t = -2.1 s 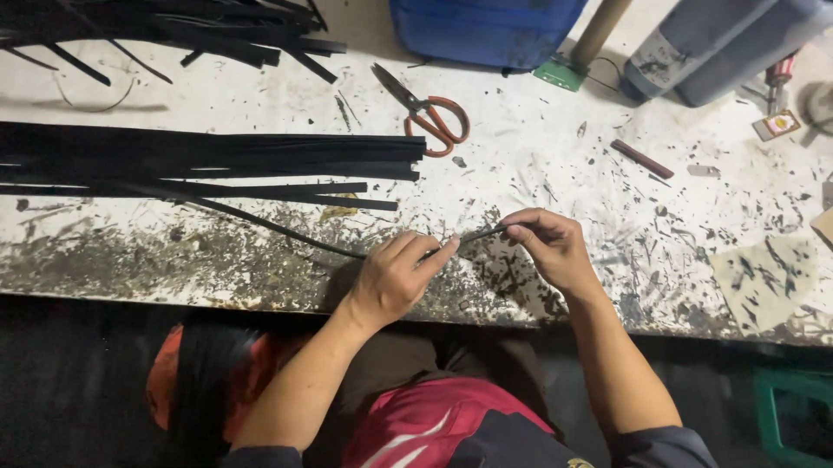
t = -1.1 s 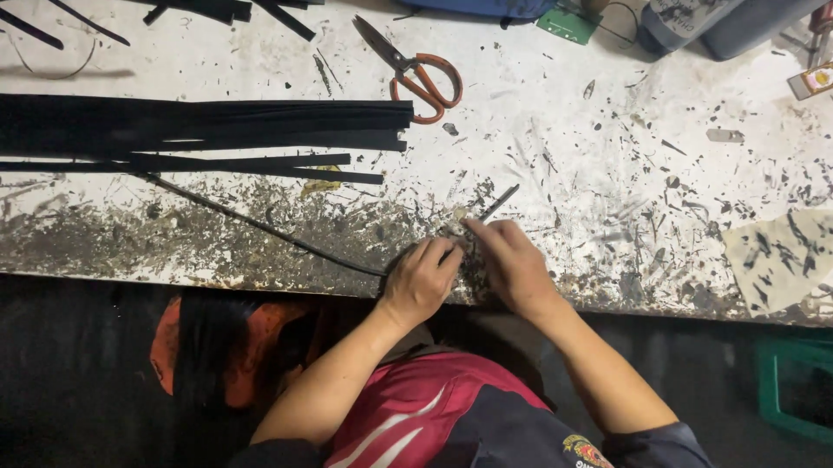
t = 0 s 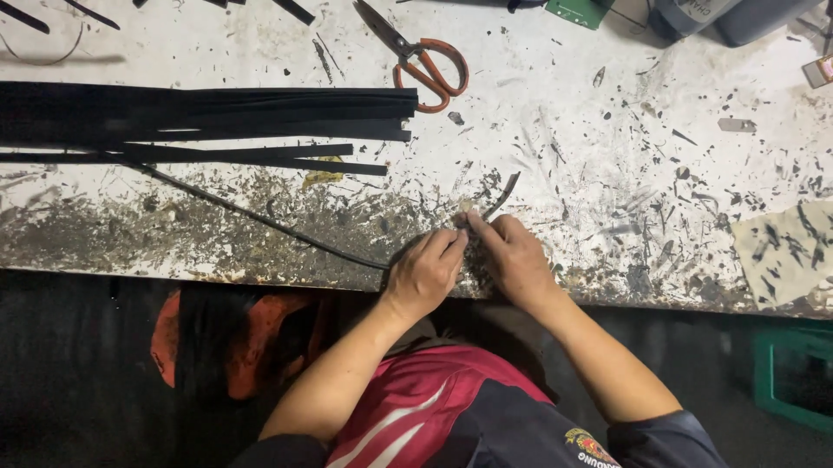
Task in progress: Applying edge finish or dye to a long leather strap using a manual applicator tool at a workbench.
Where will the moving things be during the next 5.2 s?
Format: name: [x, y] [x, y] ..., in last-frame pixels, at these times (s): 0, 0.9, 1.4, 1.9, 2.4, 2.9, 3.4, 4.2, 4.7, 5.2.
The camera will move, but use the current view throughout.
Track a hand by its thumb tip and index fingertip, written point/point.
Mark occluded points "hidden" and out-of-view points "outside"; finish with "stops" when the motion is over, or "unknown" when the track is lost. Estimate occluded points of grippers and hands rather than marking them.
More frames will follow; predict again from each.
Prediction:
long black leather strap: [202, 195] [201, 193] [201, 192] [206, 195] [204, 195] [206, 197] [203, 198] [206, 214] stops
reddish-brown applicator stick: [474, 230] [509, 202] [497, 212] [539, 188] [522, 192] [484, 229] [536, 186] [510, 207] [453, 243] [470, 231]
left hand: [458, 247]/[467, 241] [458, 245]/[468, 237] [459, 243]/[467, 235] [459, 245]/[467, 235] [457, 245]/[466, 236] [459, 247]/[467, 241] [459, 247]/[465, 243] [439, 255]/[442, 251] stops
right hand: [496, 245]/[472, 219] [522, 223]/[506, 194] [490, 202]/[500, 219] [546, 198]/[537, 179] [528, 212]/[518, 181] [495, 241]/[479, 223] [547, 191]/[534, 177] [527, 215]/[510, 189] [478, 243]/[456, 226] [491, 239]/[466, 217]

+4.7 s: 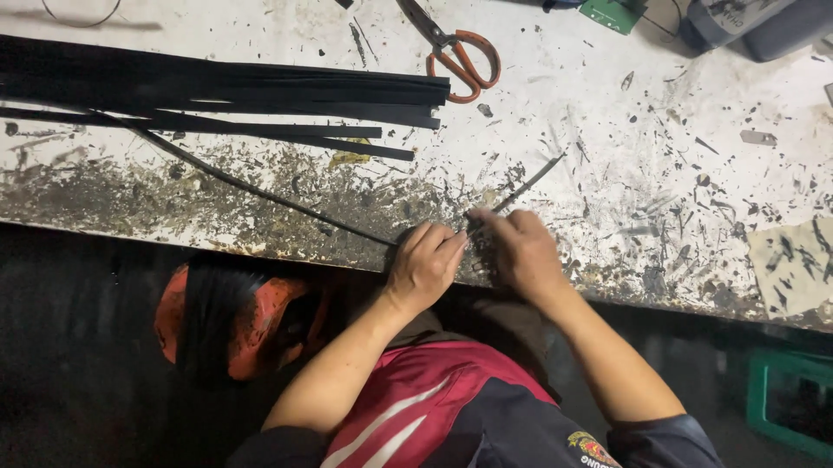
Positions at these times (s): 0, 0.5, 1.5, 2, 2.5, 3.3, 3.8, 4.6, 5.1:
long black leather strap: [237, 183] [240, 186] [242, 180] [241, 182] [231, 182] [276, 227] [374, 256] [379, 266] [372, 264]
reddish-brown applicator stick: [483, 226] [499, 216] [486, 225] [545, 189] [569, 196] [601, 210] [708, 155] [661, 182] [486, 239]
left hand: [463, 241]/[465, 238] [463, 241]/[465, 238] [465, 241]/[467, 236] [464, 242]/[466, 237] [466, 240]/[466, 238] [485, 260]/[493, 252] [462, 241]/[465, 241] stops
right hand: [500, 233]/[480, 214] [513, 230]/[491, 206] [504, 234]/[482, 210] [552, 203]/[538, 174] [553, 195]/[561, 182] [569, 208]/[559, 220] [689, 144]/[679, 168] [670, 187]/[690, 176] [491, 244]/[481, 223]

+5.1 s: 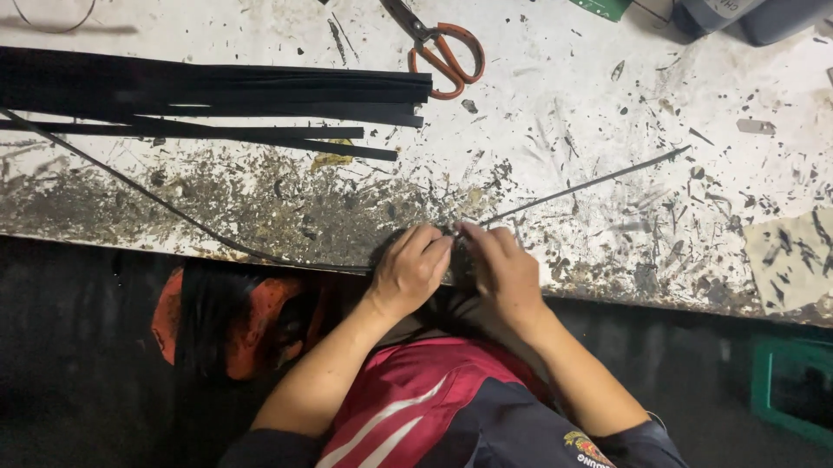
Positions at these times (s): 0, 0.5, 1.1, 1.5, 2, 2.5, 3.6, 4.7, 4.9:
long black leather strap: [354, 269] [339, 270] [327, 273] [327, 276] [321, 278] [329, 270] [318, 284] [360, 265] [370, 261]
reddish-brown applicator stick: [469, 242] [465, 236] [482, 228] [488, 229] [605, 191] [550, 212] [630, 184] [548, 214] [508, 230]
right hand: [474, 247]/[464, 226] [476, 243]/[465, 230] [509, 231]/[494, 212] [502, 238]/[489, 222] [603, 204]/[604, 178] [545, 215]/[535, 201] [631, 188]/[629, 172] [547, 214]/[545, 204] [504, 229]/[493, 215]

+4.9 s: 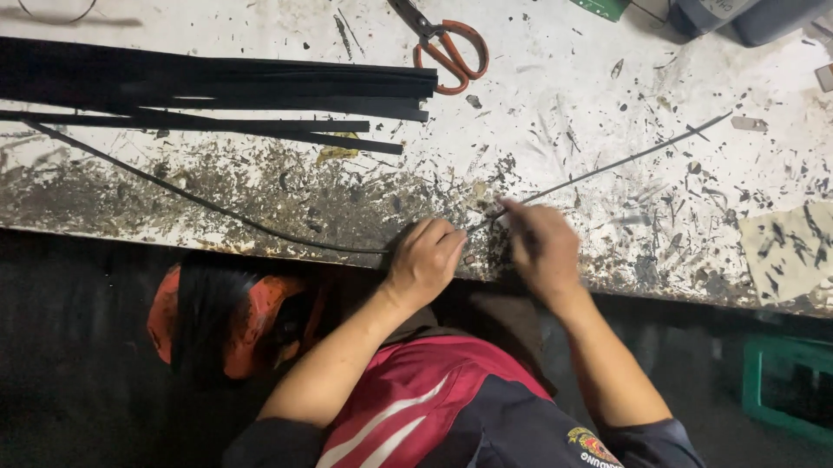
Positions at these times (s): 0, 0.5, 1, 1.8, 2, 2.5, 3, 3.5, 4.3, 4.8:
long black leather strap: [377, 251] [387, 250] [400, 248] [411, 244] [418, 243] [434, 237] [448, 233] [459, 228] [494, 216] [503, 210]
reddish-brown applicator stick: [515, 220] [535, 212] [527, 220] [496, 223] [558, 199] [508, 220] [549, 196] [543, 207] [490, 234] [540, 204]
left hand: [465, 239]/[465, 238] [468, 238]/[467, 237] [449, 243]/[450, 242] [466, 237]/[468, 235] [444, 244]/[446, 241] [465, 234]/[466, 233] [469, 233]/[469, 232] [450, 239]/[451, 238] [473, 235]/[473, 233] [448, 239]/[448, 239]
right hand: [512, 219]/[501, 205] [536, 211]/[532, 199] [523, 217]/[516, 205] [498, 227]/[491, 223] [560, 198]/[554, 188] [507, 223]/[497, 211] [550, 200]/[544, 184] [543, 211]/[538, 195] [490, 235]/[483, 224] [544, 213]/[536, 191]

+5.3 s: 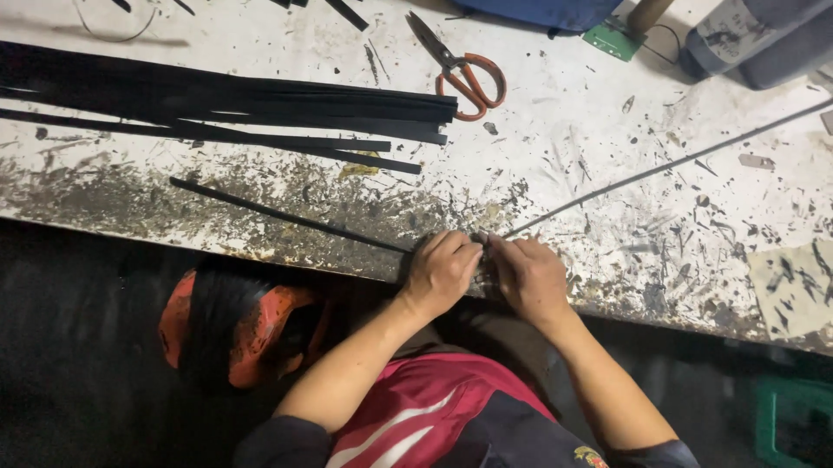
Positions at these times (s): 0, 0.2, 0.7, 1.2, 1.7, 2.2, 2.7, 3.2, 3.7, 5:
long black leather strap: [521, 229] [516, 228] [515, 227] [531, 221] [533, 223] [547, 213] [550, 211] [551, 200] [555, 195] [563, 173]
reddish-brown applicator stick: [496, 254] [555, 224] [544, 227] [529, 234] [502, 250] [494, 251] [559, 221] [526, 232] [522, 228] [547, 209]
right hand: [499, 254]/[490, 245] [554, 226]/[545, 211] [545, 227]/[538, 213] [530, 233]/[524, 224] [500, 247]/[492, 234] [498, 253]/[488, 238] [561, 221]/[554, 209] [523, 230]/[513, 218] [517, 231]/[510, 232] [542, 209]/[534, 202]

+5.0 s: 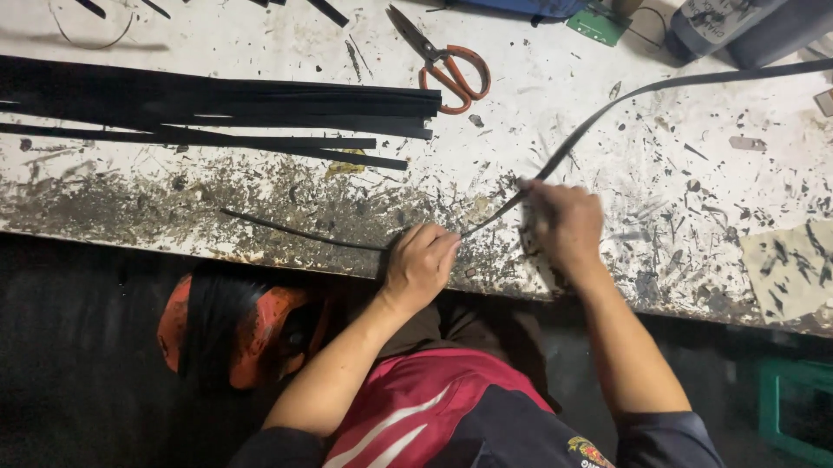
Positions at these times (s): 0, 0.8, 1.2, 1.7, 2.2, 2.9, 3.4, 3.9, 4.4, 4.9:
long black leather strap: [552, 164] [538, 138] [538, 138] [535, 125] [535, 115] [534, 115] [534, 107] [532, 97] [537, 97] [542, 95]
reddish-brown applicator stick: [538, 200] [477, 236] [518, 206] [488, 225] [488, 229] [509, 214] [485, 233] [502, 219] [476, 246] [542, 221]
left hand: [458, 243]/[459, 241] [442, 246]/[442, 244] [445, 244]/[445, 242] [450, 241]/[451, 239] [436, 246]/[434, 243] [445, 243]/[445, 242] [466, 239]/[465, 240] [434, 247]/[434, 244] [457, 243]/[455, 244] [468, 245]/[466, 246]
right hand: [532, 201]/[524, 194] [479, 242]/[465, 224] [521, 209]/[511, 196] [489, 227]/[471, 213] [486, 224]/[477, 217] [508, 232]/[500, 203] [486, 231]/[478, 217] [504, 220]/[498, 207] [475, 245]/[468, 231] [544, 219]/[535, 209]

